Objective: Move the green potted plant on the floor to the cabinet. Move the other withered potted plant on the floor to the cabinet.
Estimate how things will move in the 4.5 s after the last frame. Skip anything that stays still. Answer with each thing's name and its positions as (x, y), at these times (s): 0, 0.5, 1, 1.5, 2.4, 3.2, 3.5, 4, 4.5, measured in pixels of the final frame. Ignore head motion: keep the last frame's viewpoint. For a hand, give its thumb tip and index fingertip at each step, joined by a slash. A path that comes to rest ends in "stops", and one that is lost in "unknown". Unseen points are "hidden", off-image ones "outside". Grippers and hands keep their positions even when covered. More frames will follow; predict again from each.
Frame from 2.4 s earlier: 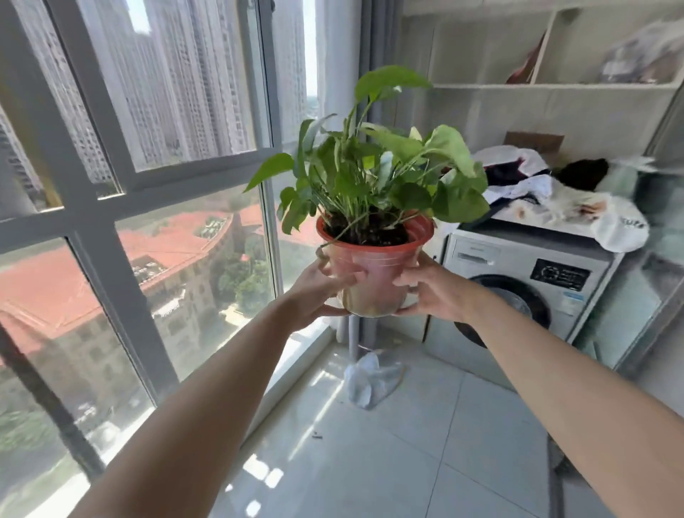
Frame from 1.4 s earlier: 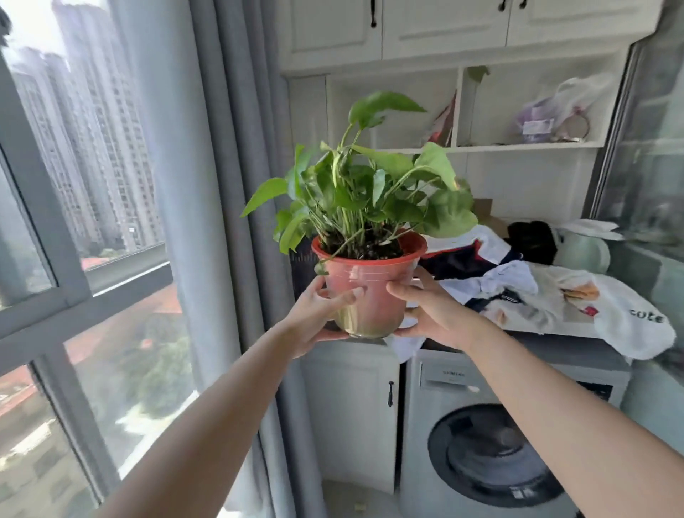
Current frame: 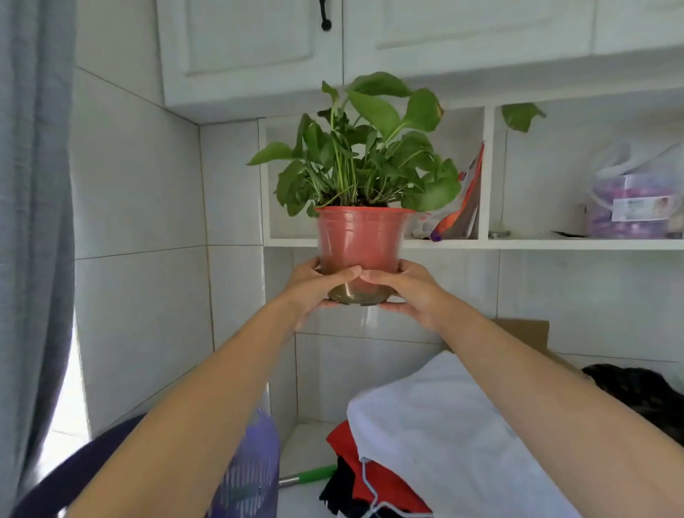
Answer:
green plant in red pot: (361, 203) (351, 164) (333, 163) (326, 171) (318, 173) (345, 183) (345, 183) hidden hidden
left hand: (368, 270)/(343, 257) (354, 219)/(332, 201) (336, 207)/(321, 194) (326, 211)/(307, 196) (320, 212)/(312, 203) (269, 301)/(263, 312) outside unknown
right hand: (358, 274)/(371, 261) (350, 225)/(365, 209) (333, 211)/(348, 199) (329, 205)/(345, 191) (331, 214)/(338, 210) (280, 302)/(277, 309) outside unknown

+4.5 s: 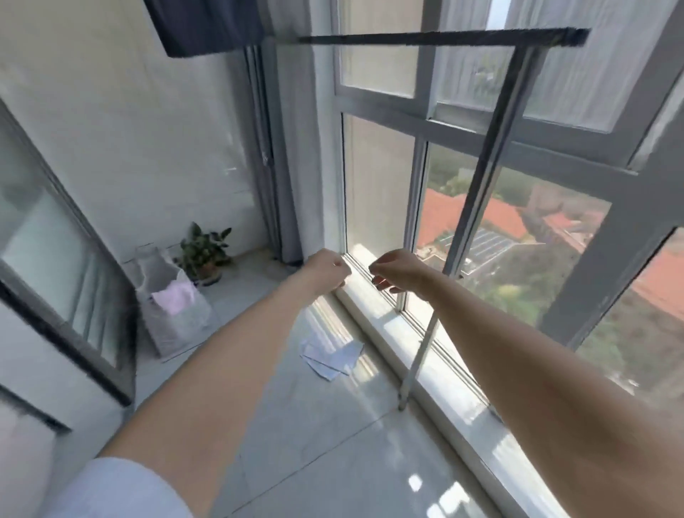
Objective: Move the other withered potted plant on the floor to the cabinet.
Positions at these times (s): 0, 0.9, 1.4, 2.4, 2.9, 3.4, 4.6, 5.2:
withered plant in red pot: (203, 258) (203, 258) (203, 258) (203, 258) (203, 258) (197, 261) (175, 208) (162, 178)
left hand: (346, 269)/(348, 280) (217, 194)/(220, 200) (186, 193)/(189, 197) (192, 239)/(194, 241) unknown
right hand: (376, 272)/(373, 278) (235, 189)/(235, 196) (207, 184)/(209, 190) (204, 239)/(206, 243) (216, 262)/(217, 265) (211, 263)/(208, 265) (190, 216)/(189, 218) (187, 199)/(183, 194)

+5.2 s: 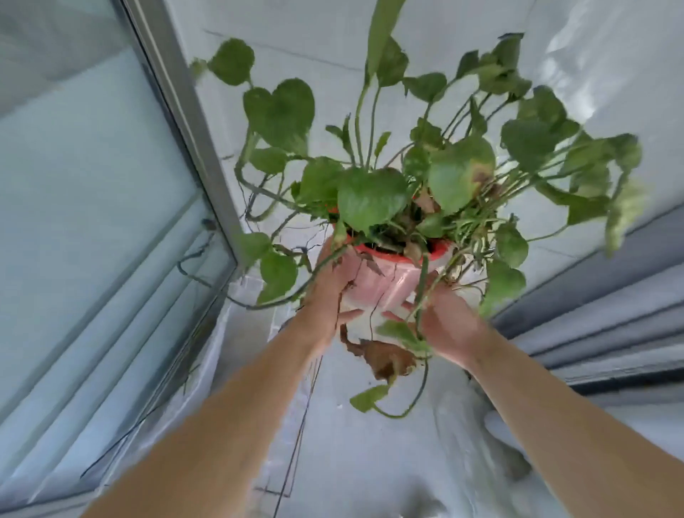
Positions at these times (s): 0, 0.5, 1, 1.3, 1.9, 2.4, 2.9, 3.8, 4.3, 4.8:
withered plant in red pot: (387, 226) (590, 397) hidden hidden hidden hidden hidden hidden hidden hidden
left hand: (352, 257)/(362, 251) (479, 503)/(442, 374) unknown
right hand: (412, 297)/(413, 285) (480, 478)/(519, 373) unknown

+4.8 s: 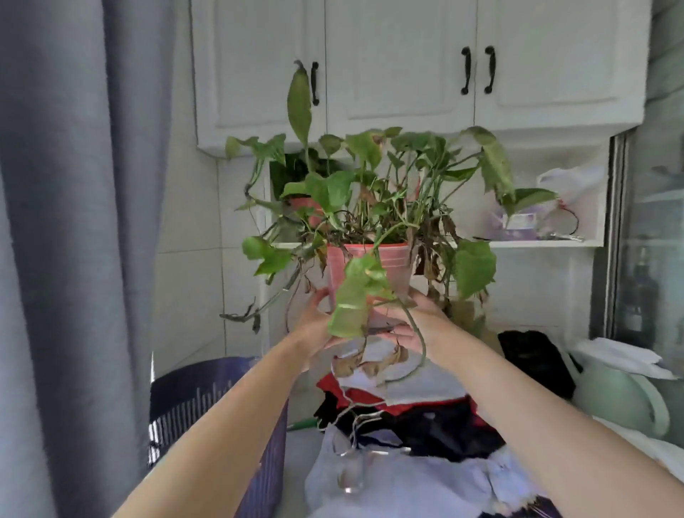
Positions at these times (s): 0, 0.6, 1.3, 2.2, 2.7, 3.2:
withered plant in red pot: (370, 240) (371, 201) (359, 194) (361, 198) stops
left hand: (355, 315)/(344, 297) (366, 242)/(353, 239) (344, 227)/(341, 226) (356, 223)/(350, 220) (355, 225)/(354, 226) (339, 232)/(342, 233)
right hand: (371, 311)/(379, 287) (369, 243)/(381, 229) (360, 220)/(367, 218) (362, 219)/(382, 207) (366, 224)/(378, 217) (380, 228)/(378, 233)

